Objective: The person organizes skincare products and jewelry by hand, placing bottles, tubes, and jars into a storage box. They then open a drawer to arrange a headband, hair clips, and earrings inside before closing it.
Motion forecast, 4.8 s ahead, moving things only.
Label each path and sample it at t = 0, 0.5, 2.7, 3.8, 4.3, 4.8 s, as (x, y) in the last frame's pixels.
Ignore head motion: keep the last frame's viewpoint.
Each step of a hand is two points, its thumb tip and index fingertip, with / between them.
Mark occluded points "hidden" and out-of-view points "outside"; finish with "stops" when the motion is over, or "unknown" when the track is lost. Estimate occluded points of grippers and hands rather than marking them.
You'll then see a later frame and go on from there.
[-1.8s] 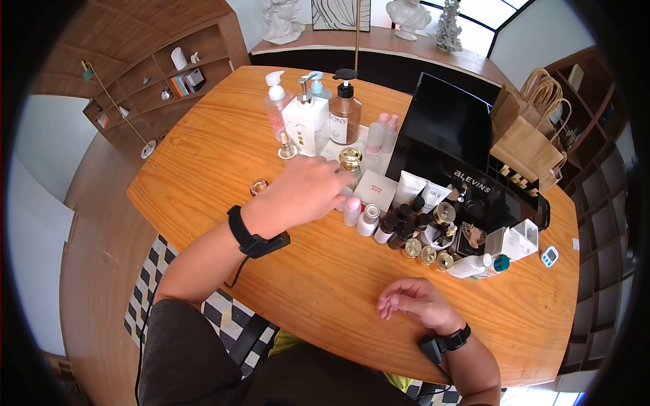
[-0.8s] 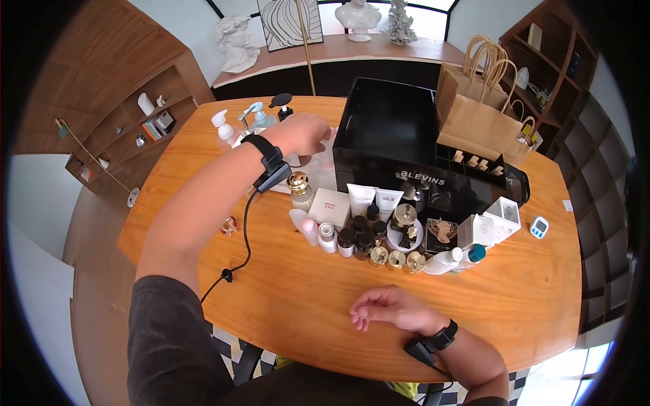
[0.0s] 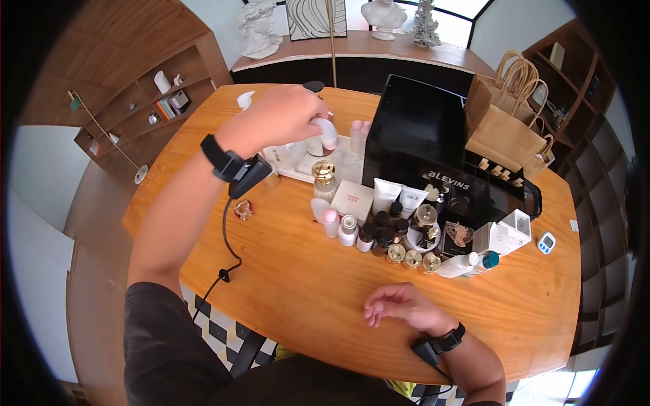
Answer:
frosted squeeze bottle with pink base cap: (326, 133) (297, 180) hidden hidden (301, 176) (301, 176)
small bottle with round pink cap: (356, 136) (356, 136) hidden hidden hidden (278, 131)
small pink spray bottle: (366, 137) (366, 137) hidden hidden hidden (281, 123)
left hand: (314, 129)/(317, 121) (289, 177)/(291, 168) (325, 123)/(309, 107) (368, 145)/(362, 133) (363, 130)/(362, 122) (274, 125)/(276, 117)
right hand: (377, 308)/(367, 308) (375, 307)/(366, 308) (394, 295)/(387, 298) (388, 298)/(377, 305) stops

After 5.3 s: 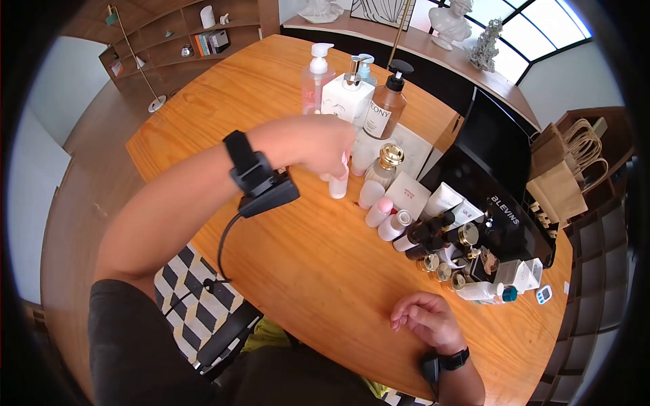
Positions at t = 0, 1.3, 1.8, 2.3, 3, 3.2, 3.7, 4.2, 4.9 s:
small bottle with round pink cap: (326, 175) (342, 159) (336, 152) (338, 148) (351, 147) stops
small pink spray bottle: (339, 178) (358, 170) stops
left hand: (338, 176)/(336, 164) (344, 181)/(347, 148) (342, 169)/(338, 155) (343, 166)/(336, 148) (349, 171)/(343, 166) (348, 171)/(348, 164) (344, 181)/(346, 171) (339, 171)/(337, 146) (336, 166)/(332, 148)

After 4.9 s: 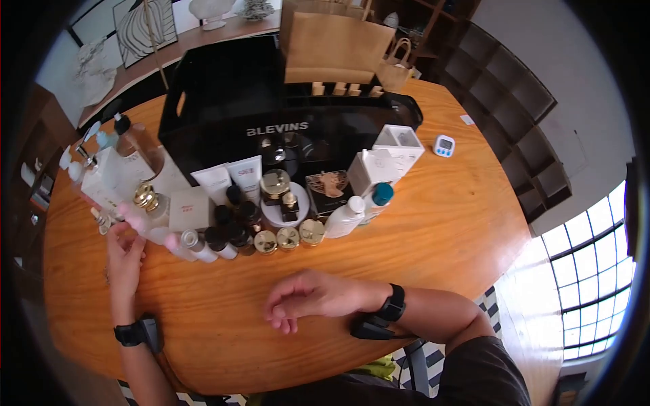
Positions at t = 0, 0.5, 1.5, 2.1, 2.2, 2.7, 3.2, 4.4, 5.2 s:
small pink spray bottle: (140, 224) (140, 224) (144, 226) (113, 225) (117, 225) (120, 217) stops
left hand: (139, 236)/(129, 223) (153, 245)/(146, 242) (156, 240)/(145, 237) (122, 233)/(116, 231) (126, 232)/(120, 230) (129, 229)/(121, 224) (126, 228)/(114, 225) (156, 245)/(154, 229) (158, 241)/(155, 228)

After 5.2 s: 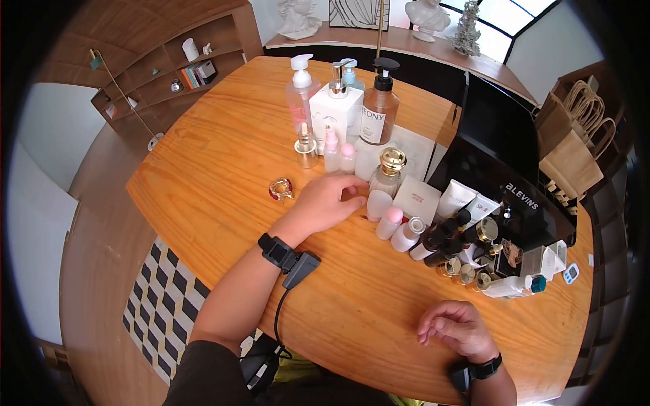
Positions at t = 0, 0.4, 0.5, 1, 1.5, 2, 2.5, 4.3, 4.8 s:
left hand: (362, 201)/(363, 187) (363, 200)/(362, 187) (362, 201)/(361, 187) (353, 197)/(352, 186) (315, 158)/(301, 174) (345, 186)/(344, 176) (356, 195)/(359, 178) (339, 174)/(320, 157) (338, 173)/(319, 155)

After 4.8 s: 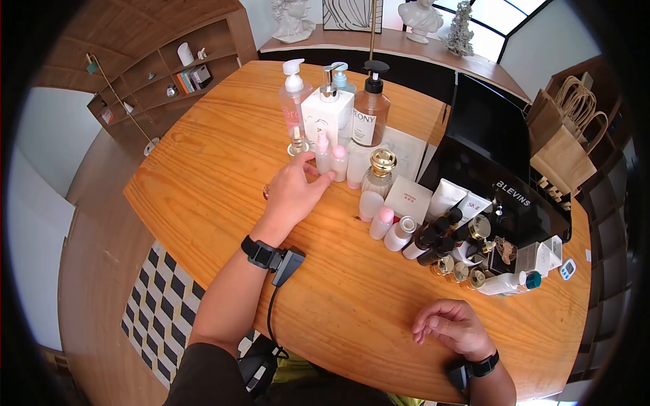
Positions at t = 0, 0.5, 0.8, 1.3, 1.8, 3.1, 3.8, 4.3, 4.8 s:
left hand: (331, 175)/(312, 158) (332, 181)/(315, 163) (332, 180)/(316, 165) (331, 173)/(316, 184) (343, 216)/(328, 216) (345, 219)/(334, 216) (347, 219)/(336, 217) stops

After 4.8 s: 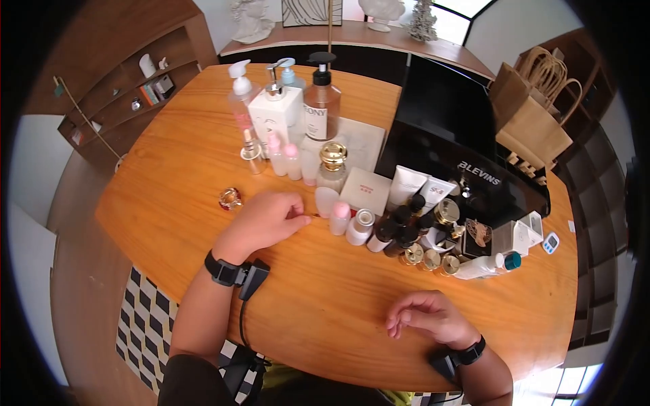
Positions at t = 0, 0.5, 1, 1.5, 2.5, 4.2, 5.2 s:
left hand: (309, 220)/(295, 216) (304, 194)/(293, 190) (308, 178)/(313, 152) (309, 180)/(305, 159) (286, 186)/(274, 177) (308, 209)/(295, 210) (308, 209)/(296, 209)

